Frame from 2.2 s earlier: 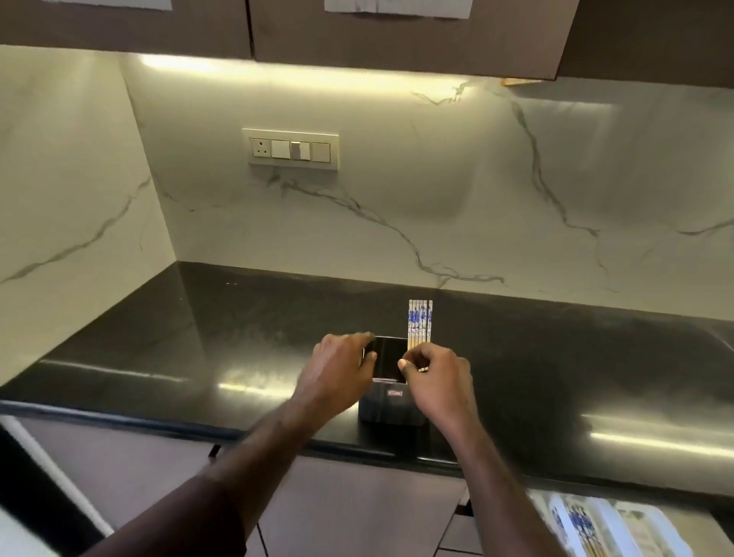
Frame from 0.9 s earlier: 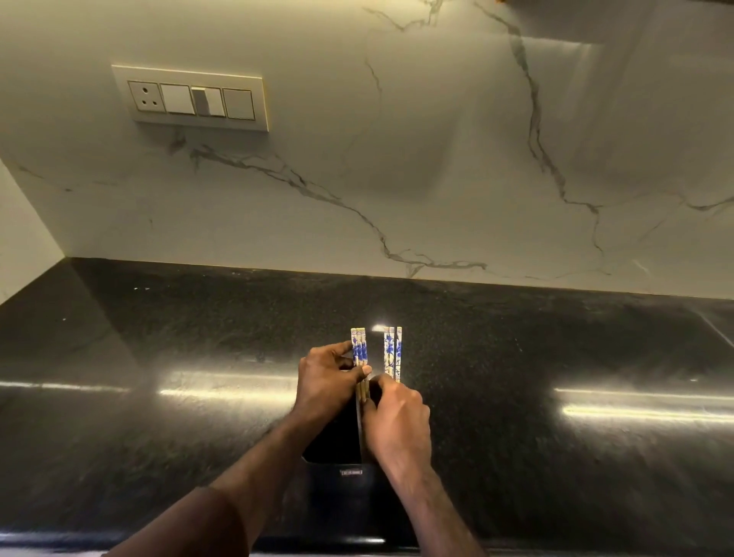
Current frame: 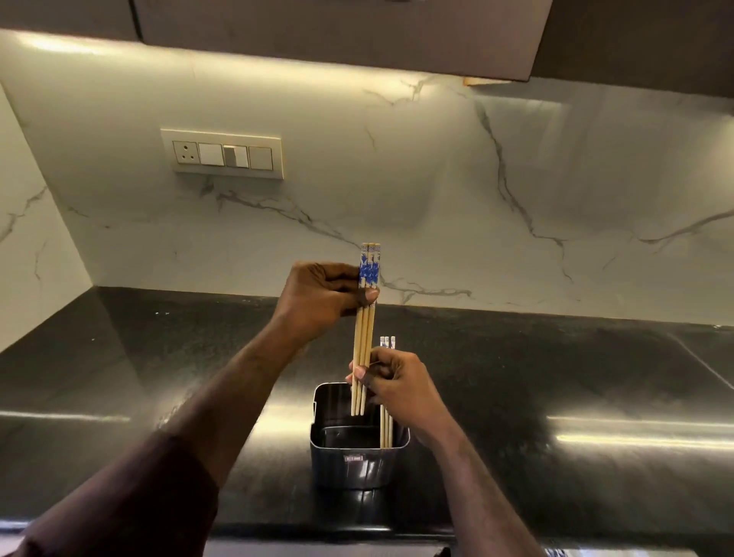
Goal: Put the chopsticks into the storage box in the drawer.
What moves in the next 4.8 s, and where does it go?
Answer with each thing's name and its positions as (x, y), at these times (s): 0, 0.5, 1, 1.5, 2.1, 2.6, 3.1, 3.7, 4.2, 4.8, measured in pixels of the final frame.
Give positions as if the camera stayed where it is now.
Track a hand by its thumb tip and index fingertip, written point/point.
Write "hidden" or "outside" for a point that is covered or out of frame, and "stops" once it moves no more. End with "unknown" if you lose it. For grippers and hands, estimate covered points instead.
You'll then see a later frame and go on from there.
bunch of blue-patterned wooden chopsticks: (364, 330) (378, 445) outside outside outside outside outside outside stops
left hand: (376, 297)/(375, 275) (393, 413)/(395, 375) outside outside outside outside outside outside outside outside
right hand: (355, 369)/(351, 363) (366, 490)/(363, 475) outside outside outside outside outside outside outside outside

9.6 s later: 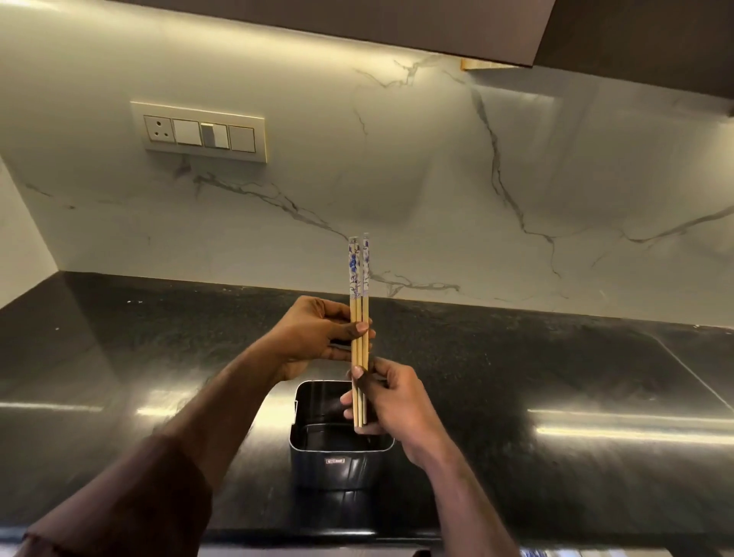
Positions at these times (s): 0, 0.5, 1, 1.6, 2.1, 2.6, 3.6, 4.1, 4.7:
bunch of blue-patterned wooden chopsticks: (360, 332) (364, 355) (347, 553) outside outside outside outside outside outside
left hand: (365, 329)/(368, 324) (369, 356)/(375, 341) outside/(368, 530) outside outside outside outside outside outside
right hand: (353, 368)/(347, 367) (360, 415)/(346, 426) outside outside outside outside outside outside outside

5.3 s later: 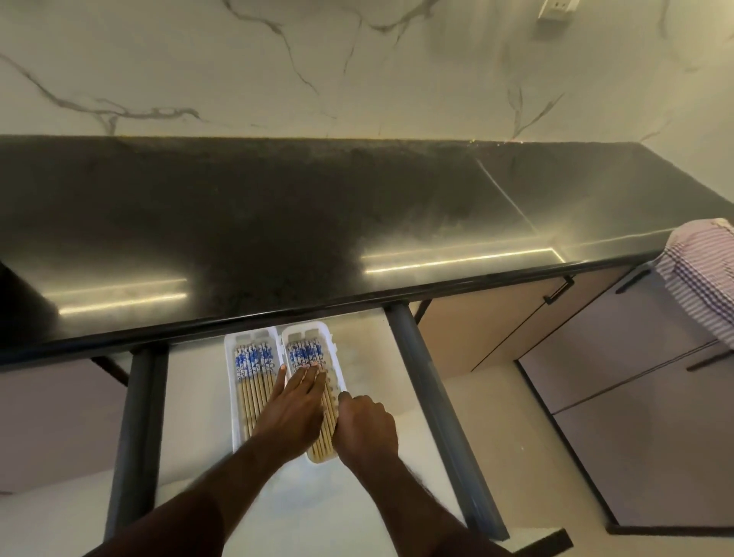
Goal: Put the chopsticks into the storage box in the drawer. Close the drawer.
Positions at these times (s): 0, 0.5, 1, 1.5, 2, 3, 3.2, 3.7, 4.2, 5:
kitchen drawer with black handle: (304, 459) (304, 459) (304, 459) (304, 459) (316, 487) (296, 413) (289, 394) (286, 358) (287, 348) (281, 341)
left hand: (328, 401)/(326, 361) (327, 439)/(304, 378) outside/(216, 525) outside outside outside/(164, 548) (214, 524)/(170, 476) (201, 423)/(163, 379) (205, 380)/(164, 342) (211, 384)/(171, 343)
right hand: (319, 418)/(338, 398) (338, 463)/(355, 417) outside/(344, 485) outside outside (306, 533)/(314, 509) (299, 480)/(306, 463) (286, 386)/(294, 383) (283, 357)/(287, 346) (282, 346)/(294, 334)

